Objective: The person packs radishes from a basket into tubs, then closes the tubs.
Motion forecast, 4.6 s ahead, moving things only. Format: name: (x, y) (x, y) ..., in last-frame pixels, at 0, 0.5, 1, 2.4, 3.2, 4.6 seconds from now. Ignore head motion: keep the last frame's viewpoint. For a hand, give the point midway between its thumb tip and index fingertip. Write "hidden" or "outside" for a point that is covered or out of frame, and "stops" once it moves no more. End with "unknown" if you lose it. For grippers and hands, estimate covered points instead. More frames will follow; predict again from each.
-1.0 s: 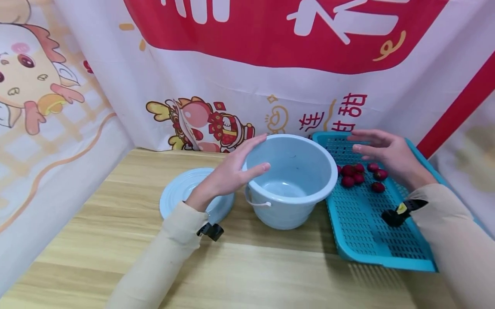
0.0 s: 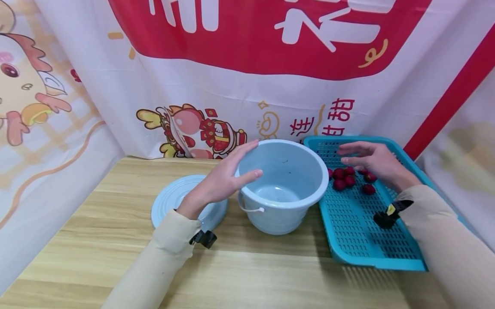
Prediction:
small red radish: (339, 185) (339, 185) (339, 185) (341, 184) (336, 168) (304, 155)
right hand: (335, 151) (334, 170) (334, 175) (335, 183) (330, 164) (300, 154)

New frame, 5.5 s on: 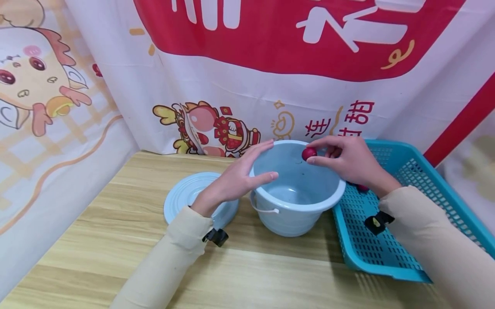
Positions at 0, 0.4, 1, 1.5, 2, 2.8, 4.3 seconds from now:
small red radish: (309, 154) (301, 155) (302, 156) (298, 197) hidden hidden hidden
right hand: (304, 154) (297, 155) (298, 156) (298, 156) (301, 152) (341, 137) (348, 172)

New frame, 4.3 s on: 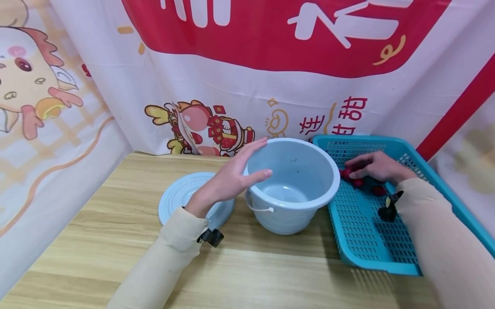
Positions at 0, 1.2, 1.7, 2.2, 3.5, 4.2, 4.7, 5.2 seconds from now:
small red radish: (347, 174) (346, 153) (344, 138) (335, 134) (295, 151) (295, 155) (294, 156) (296, 173)
right hand: (343, 169) (340, 151) (340, 134) (332, 129) (290, 152) (289, 156) stops

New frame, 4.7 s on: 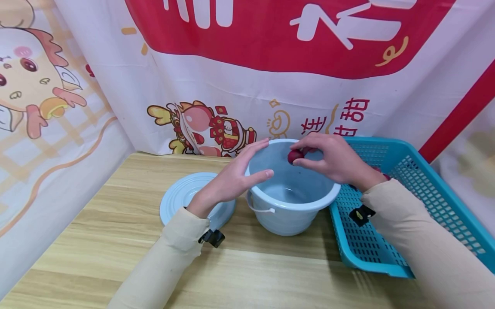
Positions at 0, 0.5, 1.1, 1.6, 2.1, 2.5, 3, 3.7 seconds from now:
small red radish: (295, 157) (298, 175) (302, 199) stops
right hand: (290, 157) (291, 158) (307, 142) (331, 135) (349, 131) (352, 143) (356, 160) (354, 171)

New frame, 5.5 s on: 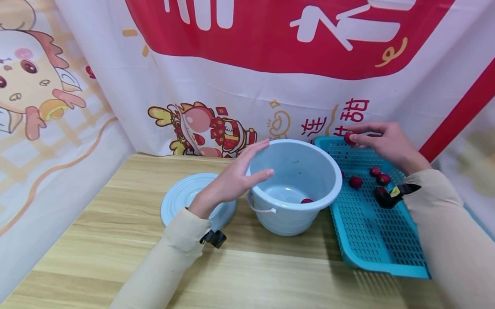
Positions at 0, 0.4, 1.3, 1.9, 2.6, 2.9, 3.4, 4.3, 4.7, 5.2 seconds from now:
red radish with thin root: (350, 137) (341, 133) (307, 145) (304, 149) (303, 156) (302, 156) (293, 188) stops
right hand: (344, 132) (338, 128) (302, 141) (297, 146) (293, 155) (293, 156) (294, 156) (305, 149) (319, 140) (341, 129)

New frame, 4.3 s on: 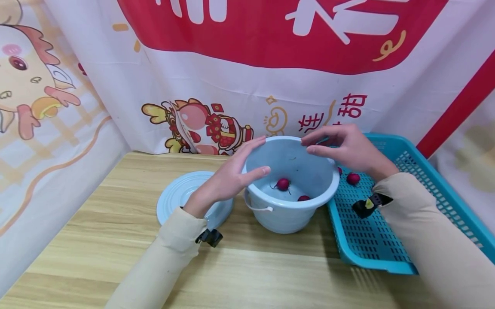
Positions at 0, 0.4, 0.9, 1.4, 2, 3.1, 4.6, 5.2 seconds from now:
small red radish: (353, 179) (353, 179) (353, 179) (353, 179) (353, 179) (353, 177) (349, 142) (343, 130)
right hand: (301, 146) (316, 136) (338, 126) (352, 125) (354, 143) (348, 174) (344, 139) (339, 127)

